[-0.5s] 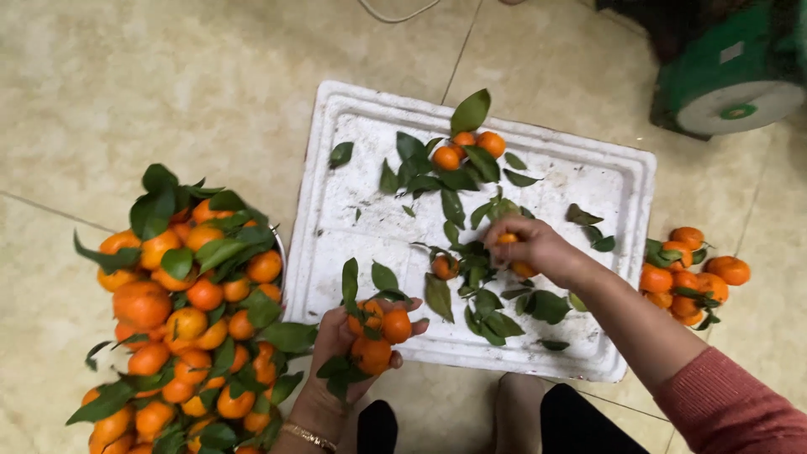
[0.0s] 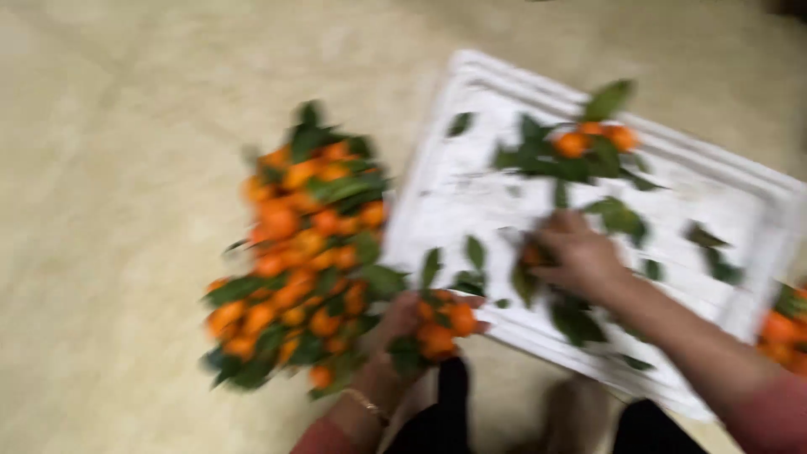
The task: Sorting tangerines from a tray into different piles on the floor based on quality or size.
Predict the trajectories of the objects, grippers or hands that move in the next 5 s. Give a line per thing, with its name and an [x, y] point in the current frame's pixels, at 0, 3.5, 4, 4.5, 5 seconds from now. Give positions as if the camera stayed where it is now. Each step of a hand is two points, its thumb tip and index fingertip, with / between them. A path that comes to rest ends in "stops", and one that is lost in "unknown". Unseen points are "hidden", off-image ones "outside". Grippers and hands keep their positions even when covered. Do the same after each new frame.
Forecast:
tangerine with long leaves: [571, 144] [585, 160] [564, 262] [502, 303] [526, 334]
round tangerine: [619, 137] [614, 156] [618, 270] [632, 265] [644, 261]
small tangerine with leaf: hidden hidden hidden [610, 182] [610, 234]
left hand: [432, 313]/[445, 300] [273, 296]/[240, 269] [527, 232]/[566, 231] [497, 285]/[509, 269] [546, 310]/[555, 289]
right hand: [541, 277]/[537, 233] [600, 184]/[611, 152] [583, 291]/[551, 242] [602, 205]/[605, 172] [612, 269]/[592, 214]

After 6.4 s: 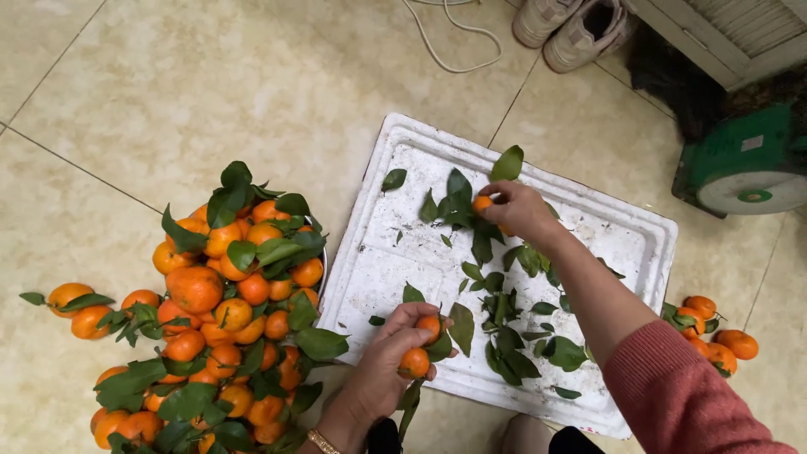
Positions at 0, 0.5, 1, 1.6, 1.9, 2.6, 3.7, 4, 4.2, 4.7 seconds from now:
tangerine with long leaves: [415, 362] [404, 354] [361, 348] [125, 397] [119, 354] hidden hidden hidden hidden hidden
round tangerine: [521, 280] [529, 264] [510, 293] [341, 369] [214, 361] hidden hidden hidden hidden hidden
small tangerine with leaf: [429, 328] [410, 315] [375, 302] hidden hidden hidden hidden hidden hidden hidden
small leafy tangerine: [483, 204] [489, 236] [482, 265] [299, 352] [174, 354] hidden hidden hidden hidden hidden
tangerine with pointed leaf: [69, 299] [69, 299] [69, 299] [69, 299] [69, 299] [69, 299] [69, 299] [69, 299] [69, 299] [33, 319]
left hand: [424, 333]/[437, 311] [408, 330]/[426, 292] [353, 299]/[379, 269] [146, 383]/[131, 365] [139, 355]/[113, 331] [51, 243]/[21, 215] outside outside [198, 403]/[185, 376] [41, 328]/outside
right hand: [485, 212]/[482, 197] [523, 245]/[486, 212] [498, 243]/[472, 246] [317, 365]/[304, 327] [215, 378]/[179, 331] [343, 331]/[328, 304] [395, 369]/[381, 342] [425, 380]/[412, 351] [437, 387]/[424, 355] [491, 373]/[475, 353]

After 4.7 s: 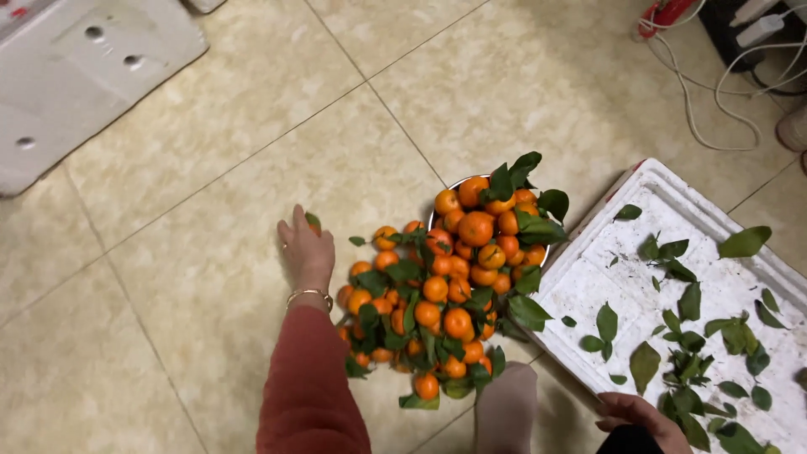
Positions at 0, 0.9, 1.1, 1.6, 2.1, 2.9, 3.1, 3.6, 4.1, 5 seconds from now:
tangerine with pointed leaf: [310, 228] [347, 248] hidden hidden hidden hidden hidden hidden hidden hidden
left hand: [322, 235]/[299, 207] [349, 269]/[345, 251] [371, 328]/[374, 306] unknown
right hand: [620, 423]/[604, 400] [611, 436]/[598, 411] outside/[724, 440] outside outside outside outside outside outside outside

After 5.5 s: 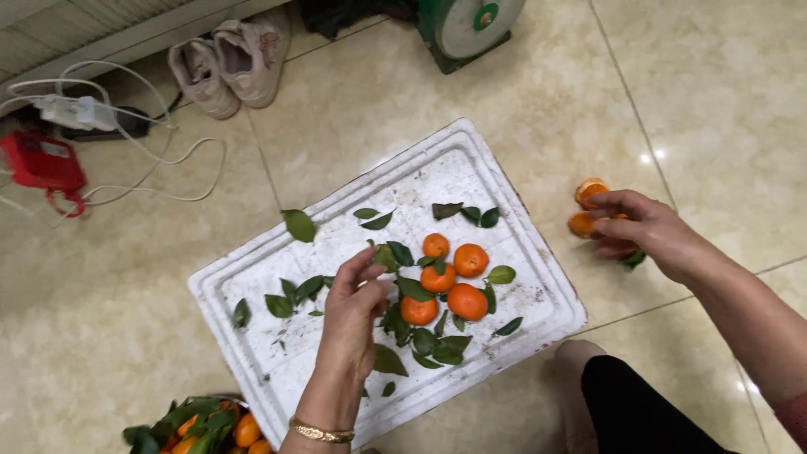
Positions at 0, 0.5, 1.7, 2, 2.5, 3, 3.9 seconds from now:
partly peeled tangerine: [591, 193] [591, 193] [412, 296] [407, 293] [409, 291] [411, 291] [409, 266]
small yellowish tangerine: [583, 224] [583, 224] [583, 224] [583, 224] [584, 202] [518, 196] [395, 184]
medium tangerine: [619, 221] [619, 208] [626, 209] [624, 214] [536, 243] [449, 271] [461, 283]
tangerine peel: hidden hidden [587, 219] [587, 219] [585, 215] [455, 291] [436, 308]
left hand: [383, 289]/[375, 249] [404, 323]/[392, 273] [393, 283]/[388, 268] [408, 284]/[403, 272] [410, 282]/[406, 272] [398, 279]/[400, 270] [398, 280]/[395, 270]
right hand: [599, 223]/[588, 204] [617, 211]/[629, 168] [440, 300]/[426, 268] [617, 229]/[622, 176] [593, 228]/[578, 199] [459, 303]/[432, 278] [616, 273]/[609, 218]

